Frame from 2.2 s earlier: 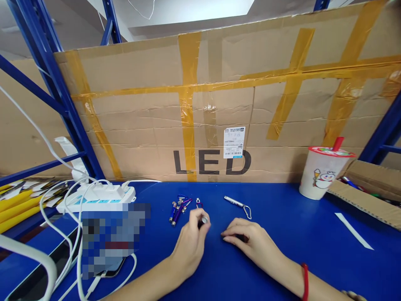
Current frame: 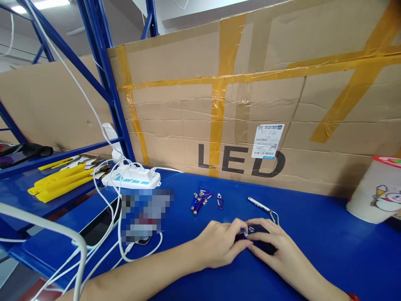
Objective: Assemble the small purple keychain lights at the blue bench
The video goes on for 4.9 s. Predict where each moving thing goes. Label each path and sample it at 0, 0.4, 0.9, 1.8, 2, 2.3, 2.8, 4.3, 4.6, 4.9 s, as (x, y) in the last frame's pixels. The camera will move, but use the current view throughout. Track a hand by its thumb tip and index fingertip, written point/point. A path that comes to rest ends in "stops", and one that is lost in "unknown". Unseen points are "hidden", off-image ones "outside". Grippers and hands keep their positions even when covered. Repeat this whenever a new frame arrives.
purple keychain light barrel: (240, 234) (242, 232) (243, 240) (247, 249) (248, 250) (248, 250) (247, 249) (248, 251) (247, 248) (240, 231)
small silver button battery stack: (251, 229) (251, 229) (251, 229) (253, 236) (253, 238) hidden hidden hidden hidden (248, 230)
left hand: (248, 241)/(246, 232) (247, 239)/(245, 232) (252, 249)/(248, 238) (255, 260)/(249, 246) (256, 262)/(249, 246) (255, 261)/(249, 245) (255, 261)/(249, 244) (254, 261)/(248, 247) (252, 256)/(246, 244) (247, 237)/(244, 232)
right hand: (246, 242)/(241, 241) (256, 229)/(251, 227) (254, 243)/(251, 245) (248, 238)/(242, 232) (247, 238)/(242, 236) (247, 238)/(241, 235) (248, 241)/(243, 244) (250, 244)/(245, 250) (248, 240)/(245, 241) (250, 231)/(247, 232)

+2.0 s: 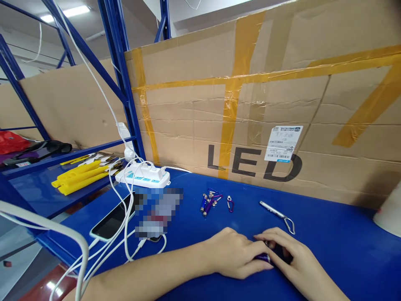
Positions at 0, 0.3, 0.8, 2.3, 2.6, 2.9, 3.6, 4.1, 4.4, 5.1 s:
purple keychain light barrel: (262, 257) (262, 256) (261, 255) (262, 258) (261, 254) (254, 235) (259, 245) (259, 246) (257, 245) (256, 239)
small silver button battery stack: (268, 244) hidden hidden hidden hidden (262, 236) (267, 247) (264, 248) hidden hidden
left hand: (271, 270)/(262, 253) (270, 268)/(263, 251) (270, 268)/(262, 250) (268, 269)/(262, 254) (267, 263)/(260, 250) (261, 242)/(257, 237) (266, 248)/(263, 244) (262, 250)/(268, 246) (261, 248)/(269, 241) (262, 242)/(263, 238)
right hand: (261, 244)/(254, 241) (261, 243)/(254, 240) (261, 246)/(256, 249) (264, 250)/(258, 256) (262, 246)/(258, 246) (265, 237)/(260, 238) (266, 244)/(270, 249) (263, 248)/(267, 256) (262, 248)/(266, 258) (264, 240)/(266, 247)

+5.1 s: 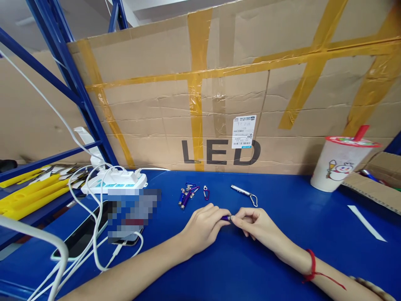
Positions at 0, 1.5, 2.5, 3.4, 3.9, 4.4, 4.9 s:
left hand: (228, 220)/(230, 216) (226, 227)/(227, 228) (226, 220)/(229, 218) (226, 219)/(230, 216) (227, 228)/(230, 224) (227, 223)/(231, 219) (225, 220)/(230, 218)

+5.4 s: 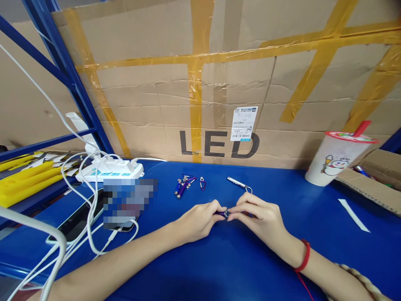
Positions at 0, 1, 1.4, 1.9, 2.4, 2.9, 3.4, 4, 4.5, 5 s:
purple keychain light barrel: (222, 213) (220, 208) (221, 209) (223, 209) (222, 211) (221, 210) (221, 209) (222, 209) (216, 202) (216, 202)
left hand: (222, 215)/(222, 218) (223, 210)/(226, 211) (223, 211)/(227, 211) (223, 210)/(229, 209) (223, 211)/(226, 212) (223, 211)/(227, 212) (223, 212)/(228, 210) (221, 210)/(225, 207) (218, 204)/(220, 201) (218, 204)/(220, 202)
right hand: (230, 211)/(229, 214) (224, 209)/(233, 216) (223, 209)/(232, 214) (222, 211)/(232, 213) (222, 210)/(232, 216) (221, 210)/(232, 216) (222, 210)/(233, 218) (221, 210)/(229, 220) (231, 199)/(225, 198) (228, 204)/(224, 198)

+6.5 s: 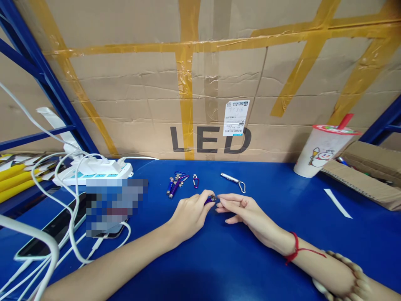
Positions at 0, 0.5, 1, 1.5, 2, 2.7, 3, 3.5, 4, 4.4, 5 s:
purple keychain light barrel: (210, 199) (210, 200) (210, 200) (207, 197) (208, 198) (210, 201) (212, 203) (214, 206) stops
left hand: (212, 201)/(213, 199) (209, 204)/(214, 199) (212, 203)/(215, 199) (208, 199)/(211, 195) (210, 200)/(212, 195) (212, 204)/(214, 198) (214, 208)/(215, 202) (215, 209)/(218, 203) (215, 211)/(219, 206) (216, 210)/(220, 210) (216, 211)/(222, 211)
right hand: (220, 200)/(216, 196) (214, 231)/(206, 216) (213, 230)/(209, 226) (216, 208)/(210, 204) (217, 204)/(212, 204) (217, 204)/(222, 216) (216, 201)/(215, 201) (217, 200)/(216, 208) (217, 203)/(219, 212) stops

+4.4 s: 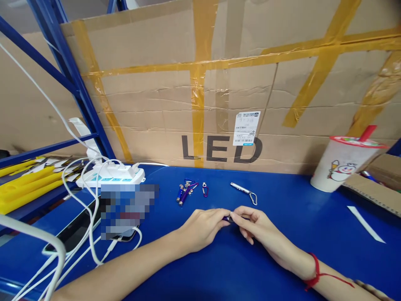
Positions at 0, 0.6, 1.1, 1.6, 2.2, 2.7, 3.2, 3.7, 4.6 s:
right hand: (230, 212)/(230, 221) (229, 214)/(231, 221) (228, 215)/(232, 221) (225, 218)/(230, 225) (227, 216)/(227, 214) (229, 215)/(228, 214) (227, 216)/(228, 212) (227, 215)/(225, 212) (232, 220)/(232, 217)

